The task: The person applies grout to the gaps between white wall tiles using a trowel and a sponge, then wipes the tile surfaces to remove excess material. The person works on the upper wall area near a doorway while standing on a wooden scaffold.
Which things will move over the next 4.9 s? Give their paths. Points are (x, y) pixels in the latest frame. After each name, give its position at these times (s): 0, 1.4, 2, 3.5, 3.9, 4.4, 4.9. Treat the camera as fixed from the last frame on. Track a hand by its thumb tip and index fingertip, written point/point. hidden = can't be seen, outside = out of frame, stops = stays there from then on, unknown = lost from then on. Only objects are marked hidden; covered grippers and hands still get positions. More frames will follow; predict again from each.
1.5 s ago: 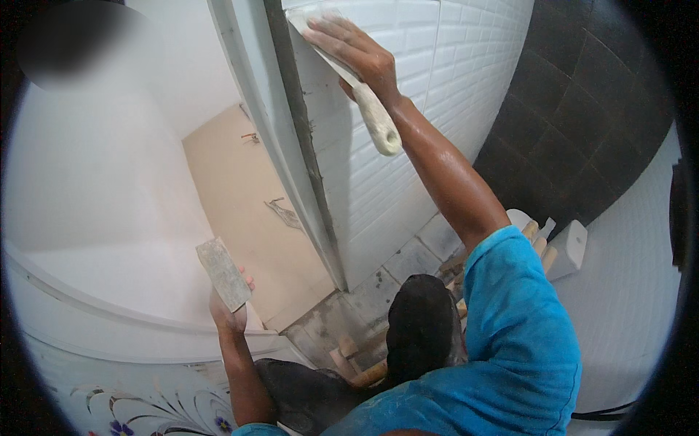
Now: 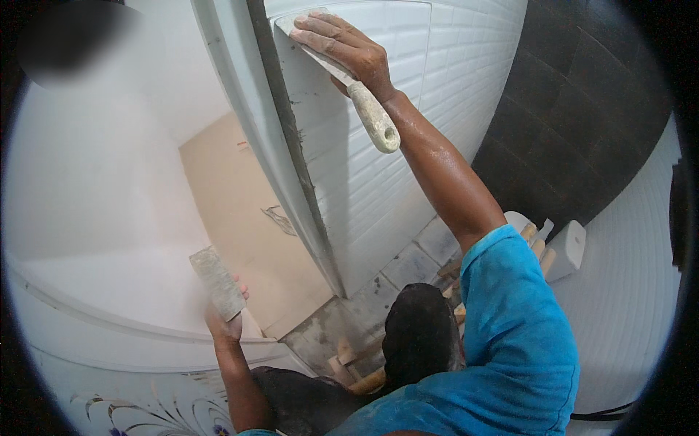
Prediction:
putty knife with cream handle: (354, 85) hidden hidden (389, 2) (320, 7) (330, 29) (379, 37)
rectangular grey grout trowel: (217, 282) (214, 285) (213, 285) (214, 297) (211, 287) stops
left hand: (216, 285)/(222, 273) (208, 288)/(217, 275) (209, 288)/(217, 274) (203, 292)/(211, 280) (208, 292)/(214, 278) stops
right hand: (313, 64)/(300, 47) outside outside outside outside (344, 11)/outside (323, 45)/(334, 44)

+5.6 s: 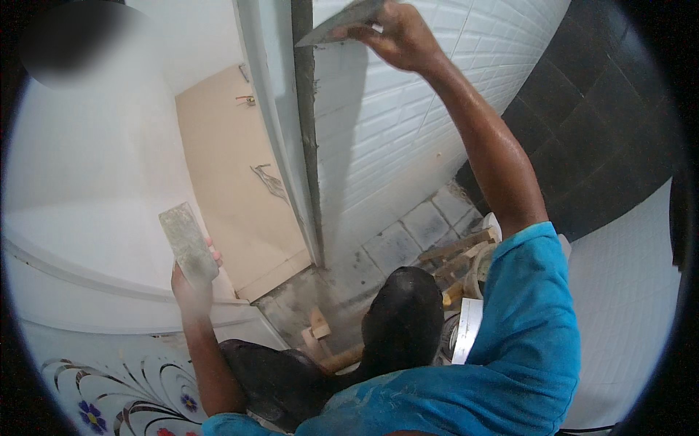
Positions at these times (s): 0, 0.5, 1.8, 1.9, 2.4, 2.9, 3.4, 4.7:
putty knife with cream handle: (360, 13) (380, 22) (349, 120) (351, 124) (352, 127) (332, 101) (361, 154) (342, 150)
rectangular grey grout trowel: (188, 245) (187, 248) (183, 247) (184, 248) (182, 249) (181, 250) (181, 250) (176, 253)
left hand: (202, 252)/(195, 238) (191, 253)/(193, 239) (189, 256)/(190, 243) (190, 256)/(191, 242) (179, 256)/(186, 239) (183, 257)/(188, 242) (175, 259)/(185, 239) (170, 260)/(183, 243)
right hand: (346, 14)/(339, 7) (358, 32)/(349, 25) (321, 88)/(311, 73) (319, 88)/(308, 75) (318, 88)/(308, 77) (313, 73)/(303, 59) (337, 125)/(325, 115) (319, 125)/(310, 112)

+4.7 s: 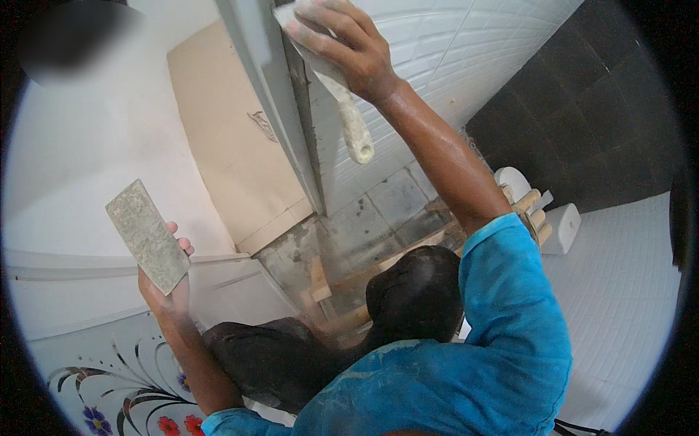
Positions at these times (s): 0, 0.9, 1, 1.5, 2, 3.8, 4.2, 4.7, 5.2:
putty knife with cream handle: (339, 92) (355, 86) (352, 56) outside hidden (352, 113) (395, 92) (345, 176) (325, 138)
rectangular grey grout trowel: (147, 237) (146, 238) (146, 236) (144, 238) (141, 240) (126, 261) (128, 258) (123, 264) (128, 267)
left hand: (142, 248)/(155, 222) (139, 250)/(151, 220) (141, 248)/(152, 221) (140, 249)/(150, 224) (147, 251)/(149, 228) (128, 276)/(130, 247) (129, 277)/(130, 243) (126, 278)/(126, 246) (129, 283)/(130, 251)
right hand: (307, 60)/(291, 43) (316, 38)/(295, 21) (316, 6)/outside (368, 14)/(357, 5) (339, 24)/(329, 20) (321, 105)/(315, 106) (329, 110)/(324, 107) (329, 155)/(318, 146) (303, 117)/(296, 106)

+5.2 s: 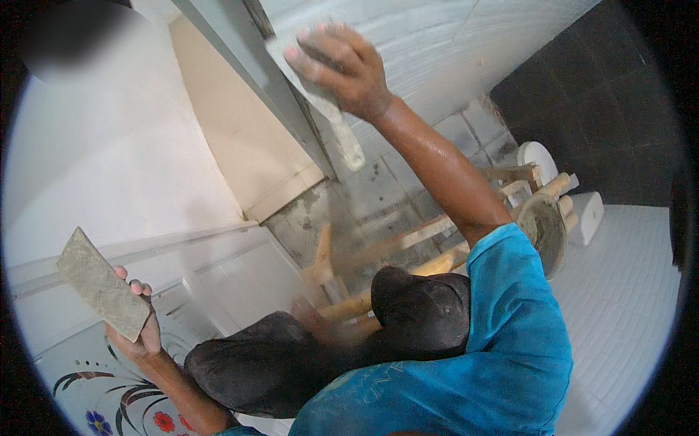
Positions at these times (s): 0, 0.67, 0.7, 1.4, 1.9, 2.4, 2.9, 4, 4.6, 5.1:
putty knife with cream handle: (325, 107) (304, 86) (305, 87) (255, 188) (163, 210) (148, 212) (158, 211) (154, 209) (162, 205) (160, 206)
rectangular grey grout trowel: (103, 286) (102, 289) (102, 288) (151, 298) (171, 263) (139, 263) (147, 262) (146, 268) (148, 261) (148, 261)
left hand: (106, 304)/(103, 265) (105, 305)/(102, 267) (105, 303)/(103, 266) (143, 294)/(166, 245) (158, 279)/(174, 251) (140, 276)/(155, 245) (144, 277)/(157, 242) (145, 281)/(156, 248) (149, 274)/(161, 242) (144, 275)/(161, 241)
right hand: (295, 79)/(280, 64) (283, 56)/(263, 40) (282, 54)/(262, 37) (238, 132)/(223, 116) (292, 91)/(347, 56) (391, 26)/(427, 29) (382, 35)/(414, 40) (395, 39)/(409, 49) (384, 43)/(408, 50) (384, 50)/(407, 51)

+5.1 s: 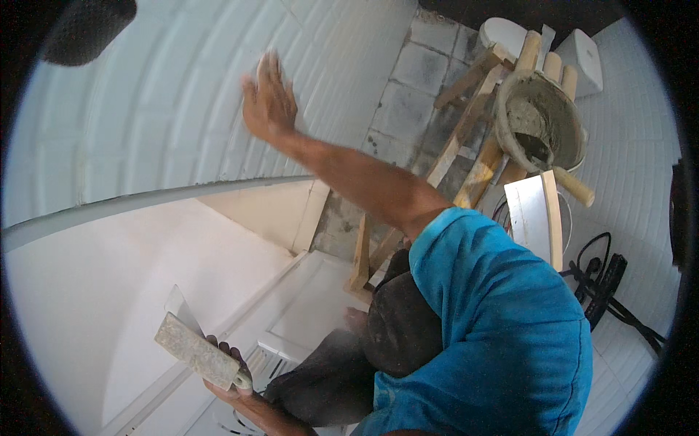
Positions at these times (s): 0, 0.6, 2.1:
right hand: (242, 81)/(269, 58) (226, 53)/(264, 29) (205, 97)/(233, 52)

